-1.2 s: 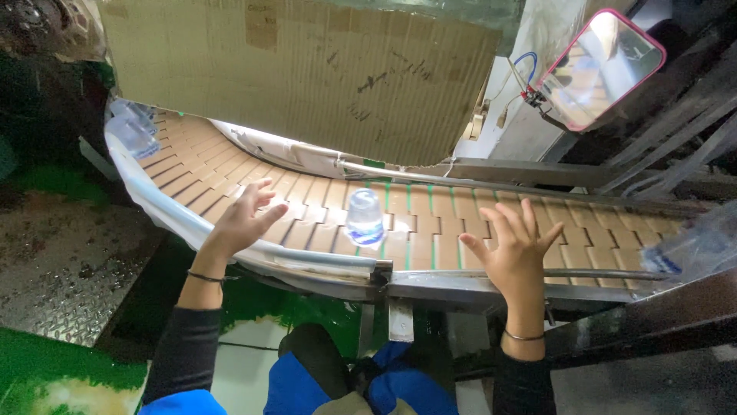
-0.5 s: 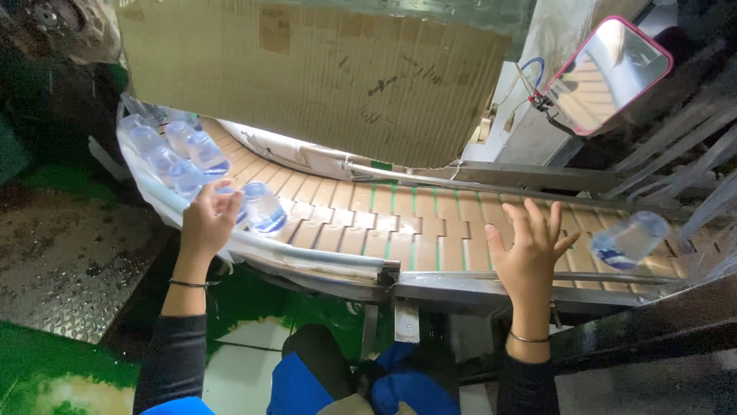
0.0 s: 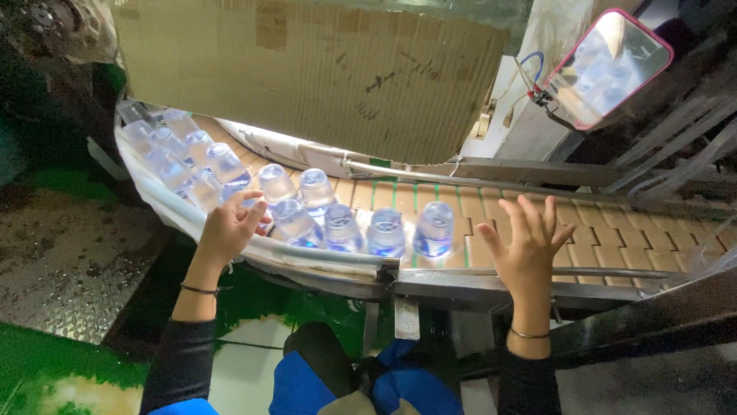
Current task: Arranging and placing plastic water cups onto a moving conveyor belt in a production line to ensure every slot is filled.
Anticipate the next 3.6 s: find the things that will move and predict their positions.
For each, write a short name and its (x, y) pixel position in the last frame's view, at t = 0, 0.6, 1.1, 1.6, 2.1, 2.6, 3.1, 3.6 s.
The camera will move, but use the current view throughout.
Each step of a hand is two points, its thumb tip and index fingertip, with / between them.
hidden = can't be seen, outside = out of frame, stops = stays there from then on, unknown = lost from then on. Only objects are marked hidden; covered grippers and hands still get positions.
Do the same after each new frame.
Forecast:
clear plastic water cup: hidden (188, 172) (322, 221) (322, 221) (322, 221) hidden hidden hidden
left hand: (264, 202)/(261, 195) (199, 166)/(186, 165) (236, 164)/(231, 162) (232, 165)/(237, 169) (238, 167)/(235, 169) (216, 166)/(204, 164) stops
right hand: (478, 227)/(501, 205) (478, 228)/(503, 208) (481, 224)/(503, 207) (493, 224)/(504, 207) (475, 227)/(489, 213) (471, 229)/(484, 215) (467, 241)/(478, 208) (489, 219)/(505, 205)

